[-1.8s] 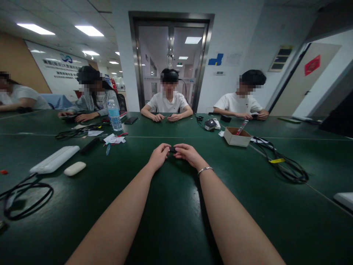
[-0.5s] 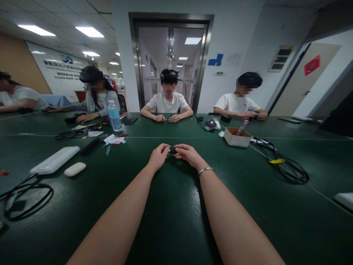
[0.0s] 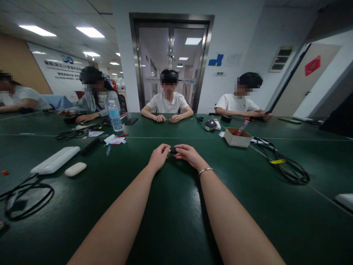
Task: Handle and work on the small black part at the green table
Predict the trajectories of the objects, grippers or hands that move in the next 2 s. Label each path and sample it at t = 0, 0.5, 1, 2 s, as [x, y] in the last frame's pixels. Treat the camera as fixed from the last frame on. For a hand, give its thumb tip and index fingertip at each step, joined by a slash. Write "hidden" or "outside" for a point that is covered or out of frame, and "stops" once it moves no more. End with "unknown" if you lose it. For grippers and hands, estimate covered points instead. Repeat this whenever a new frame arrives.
left hand: [169, 148]/[171, 148] [169, 149]/[171, 148] [169, 150]/[170, 147] [174, 153]/[172, 154]

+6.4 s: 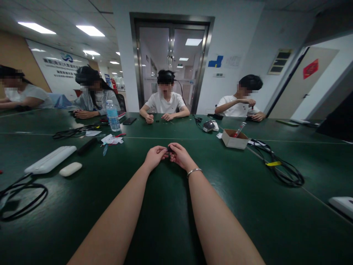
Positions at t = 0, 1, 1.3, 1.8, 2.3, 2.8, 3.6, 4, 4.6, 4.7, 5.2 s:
left hand: [169, 149]/[167, 149] [165, 148]/[165, 147] [163, 147]/[164, 149] [162, 146]/[162, 151] [161, 146]/[163, 156] [160, 145]/[162, 156] [166, 152]/[165, 150] [164, 148]/[164, 148] stops
right hand: [169, 146]/[169, 146] [171, 146]/[169, 143] [169, 149]/[168, 144] [168, 151]/[167, 145] [167, 152]/[166, 147] [167, 153]/[165, 147] [170, 147]/[168, 148] stops

